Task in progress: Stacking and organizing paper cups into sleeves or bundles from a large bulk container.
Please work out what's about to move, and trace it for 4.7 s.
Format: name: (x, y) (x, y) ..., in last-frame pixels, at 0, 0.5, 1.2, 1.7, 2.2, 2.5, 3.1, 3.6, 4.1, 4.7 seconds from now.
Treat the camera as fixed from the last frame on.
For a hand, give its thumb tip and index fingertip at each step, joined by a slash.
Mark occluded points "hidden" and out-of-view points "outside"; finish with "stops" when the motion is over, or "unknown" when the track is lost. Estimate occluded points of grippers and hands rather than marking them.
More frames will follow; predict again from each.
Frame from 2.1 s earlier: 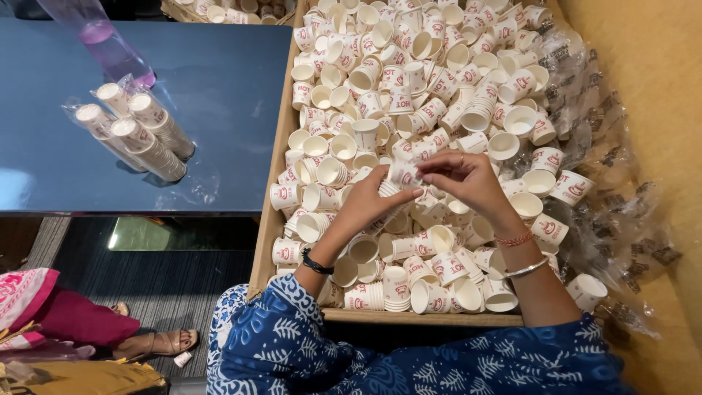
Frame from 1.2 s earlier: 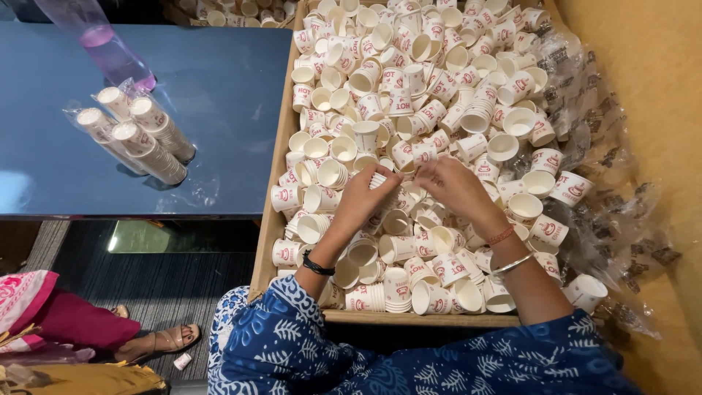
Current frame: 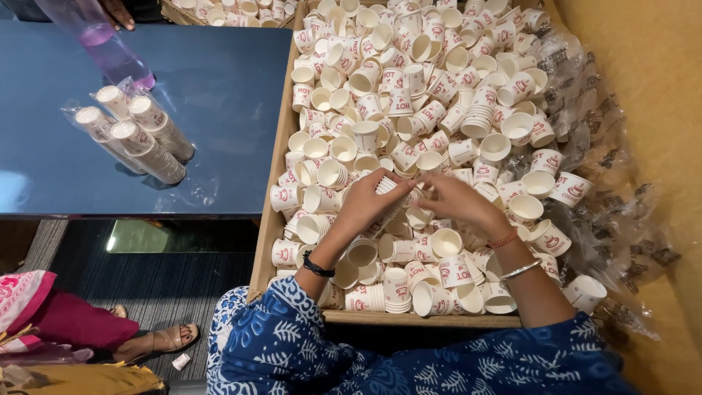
tall stack of paper cups: (386, 189) (386, 192) (399, 201) (397, 210) (388, 192) (389, 194) (413, 211) (403, 202) (403, 202) (420, 221)
small stack of nested paper cups: (479, 114) (479, 114) (479, 114) (479, 114) (479, 114) (479, 114) (479, 114) (479, 111) (464, 147) (464, 147)
white paper cup with red print: (418, 195) (427, 181) hidden hidden hidden hidden hidden hidden hidden hidden
left hand: (409, 187)/(398, 190) (409, 198)/(394, 187) (419, 214)/(405, 199) (425, 226)/(420, 197) (412, 195)/(399, 188) (413, 196)/(400, 189) (429, 233)/(420, 195) (430, 215)/(411, 203) (428, 210)/(410, 193) (438, 242)/(427, 215)
right hand: (416, 193)/(414, 178) (433, 183)/(427, 176) (446, 159)/(448, 162) (436, 200)/(395, 191) (416, 233)/(417, 216) (420, 206)/(404, 193) (410, 211)/(408, 151) (445, 166)/(459, 129) (447, 188)/(450, 158) (419, 212)/(413, 151)

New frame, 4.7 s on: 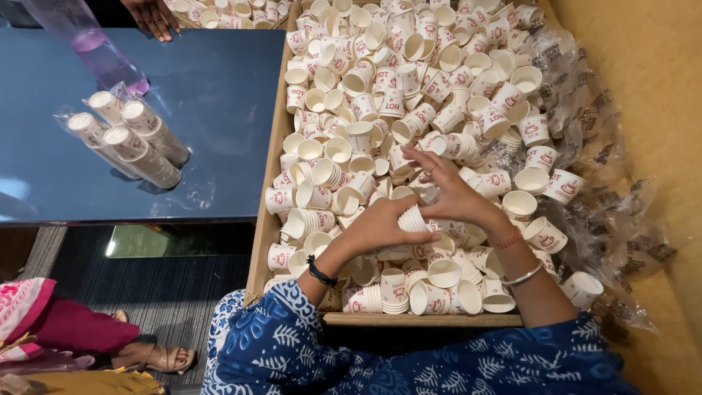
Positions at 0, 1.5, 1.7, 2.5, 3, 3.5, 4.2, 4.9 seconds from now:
tall stack of paper cups: (412, 219) (399, 203) (396, 204) (394, 195) (392, 193) (401, 202) (398, 196) (395, 191)
white paper cup with red print: hidden (412, 187) (429, 185) hidden hidden hidden hidden hidden
left hand: (431, 240)/(420, 213) (419, 216)/(399, 201) (417, 217)/(397, 200) (414, 202)/(401, 184) (412, 201)/(395, 177) (419, 216)/(414, 181) (418, 210)/(410, 189) (416, 201)/(401, 167)
right hand: (412, 210)/(404, 149) (425, 202)/(406, 169) (431, 181)/(415, 175) (422, 194)/(421, 177) (433, 167)/(429, 162) (423, 188)/(412, 194) (416, 209)/(406, 185) (440, 165)/(436, 165)

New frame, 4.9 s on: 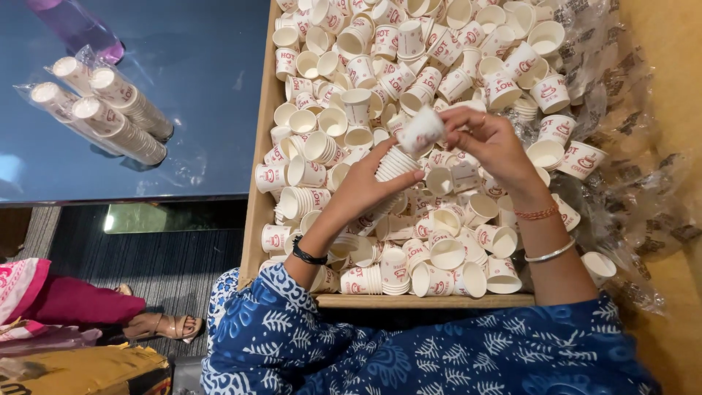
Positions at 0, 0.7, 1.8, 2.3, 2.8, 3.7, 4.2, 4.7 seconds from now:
tall stack of paper cups: (396, 166) (396, 161) (400, 163) (400, 165) (402, 164) (402, 165) (406, 172) (418, 188)
left hand: (418, 177)/(403, 139) (414, 176)/(395, 139) (414, 182)/(398, 139) (415, 184)/(401, 142) (416, 182)/(400, 143) (415, 187)/(407, 133) (415, 194)/(409, 147) (423, 215)/(435, 156)
right hand: (446, 136)/(442, 136) (454, 193)/(444, 167) (436, 140)/(414, 141) (422, 188)/(425, 182) (433, 150)/(431, 144) (446, 134)/(429, 146) (444, 143)/(437, 134) (425, 168)/(423, 107)

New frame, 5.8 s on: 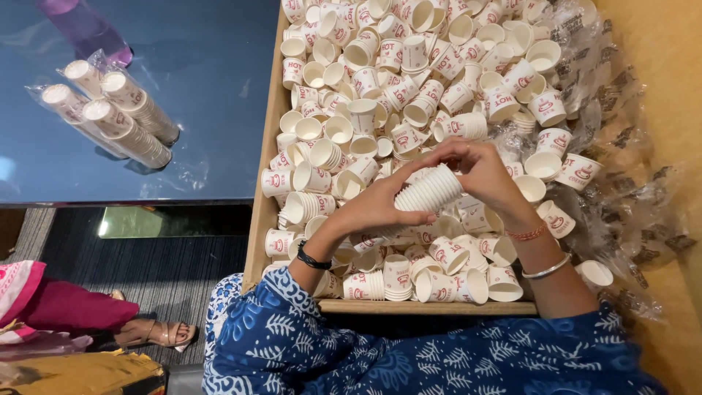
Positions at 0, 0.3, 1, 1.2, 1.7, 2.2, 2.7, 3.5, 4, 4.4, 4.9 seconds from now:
tall stack of paper cups: (428, 191) (425, 181) (578, 374) (588, 387) (618, 372) (523, 148) (521, 133) (456, 169) (433, 187) (397, 179) (385, 183)
clear printed plastic sleeve: hidden hidden hidden (646, 291) (567, 178) (420, 136) (424, 174) (424, 216) (427, 211) (403, 195) (393, 186)
left hand: (429, 221)/(426, 161) (427, 193)/(404, 157) (525, 235)/(520, 228) (634, 301)/(660, 280) (527, 139)/(530, 136) (405, 91)/(405, 87) (428, 149)/(430, 139) (432, 192)/(437, 180) (444, 183)/(449, 181) (387, 125)/(385, 123) (351, 111)/(349, 110)
right hand: (439, 177)/(431, 156) (441, 191)/(410, 166) (584, 372)/(569, 330) (611, 387)/(587, 342) outside/(613, 345) (620, 165)/(517, 115) (590, 103)/(503, 114) (473, 156)/(442, 149) (459, 161)/(440, 139) (451, 169)/(429, 109) (415, 198)/(415, 158)

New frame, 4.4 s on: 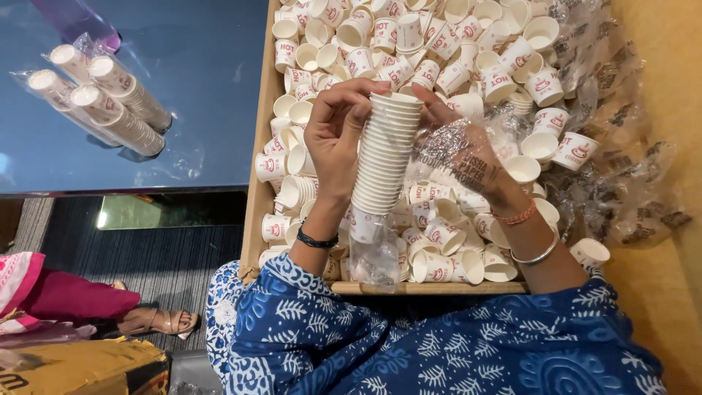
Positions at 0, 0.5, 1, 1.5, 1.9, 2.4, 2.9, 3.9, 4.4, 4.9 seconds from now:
tall stack of paper cups: (383, 165) (372, 169) (383, 197) (363, 219) (354, 223) (398, 176) (407, 190) (350, 81) (56, 146) (61, 131)
clear printed plastic sleeve: (389, 181) (381, 172) (389, 197) (370, 211) (364, 210) (401, 172) (407, 190) (354, 78) (56, 146) (61, 131)
left hand: (372, 107)/(370, 104) (334, 93)/(333, 92) (356, 106)/(352, 103) (398, 116)/(398, 112) (400, 116)/(399, 113) (405, 118)/(403, 107) (385, 114)/(391, 126) (351, 113)/(314, 74) (114, 161)/(77, 173) (111, 150)/(79, 155)
right hand: (439, 153)/(416, 89) (404, 184)/(402, 142) (416, 161)/(409, 123) (456, 177)/(415, 155) (407, 182)/(396, 166) (440, 122)/(436, 106) (399, 149)/(393, 112) (431, 99)/(411, 96) (418, 114)/(405, 118) (400, 163)/(393, 159)

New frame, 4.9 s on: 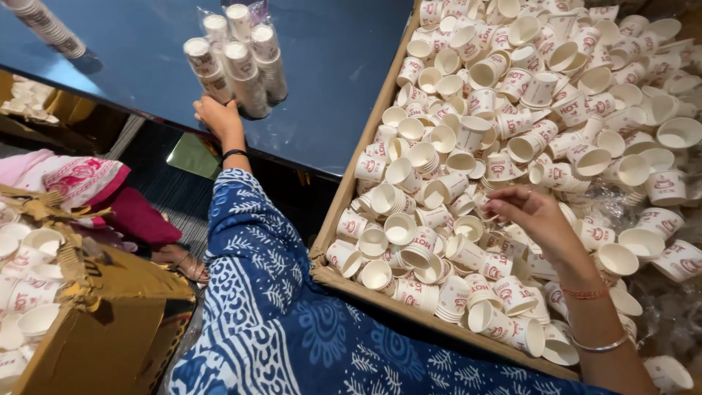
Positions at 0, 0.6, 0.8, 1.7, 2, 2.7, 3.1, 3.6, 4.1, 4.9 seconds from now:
short stack of paper cups: hidden hidden (437, 269) (528, 227) (494, 214) (509, 226) (499, 218) (502, 218) (511, 223) (506, 205)
few nested paper cups: hidden hidden hidden hidden (554, 211) (536, 227) (567, 210) (574, 205) (534, 226) hidden
left hand: (237, 102)/(214, 97) (354, 187)/(351, 166) (432, 261)/(430, 229) (524, 251)/(540, 192) (500, 237)/(505, 201) (525, 260)/(521, 217) (518, 246)/(505, 211) (521, 243)/(506, 214) (527, 257)/(528, 207) (530, 232)/(516, 194)
right hand: (500, 204)/(492, 198) (438, 261)/(426, 236) (485, 225)/(470, 236) (545, 213)/(533, 203) (561, 208)/(559, 197) (539, 218)/(535, 210) (567, 206)/(570, 195) (566, 200)/(582, 191) (552, 218)/(536, 210) (534, 220)/(554, 171)

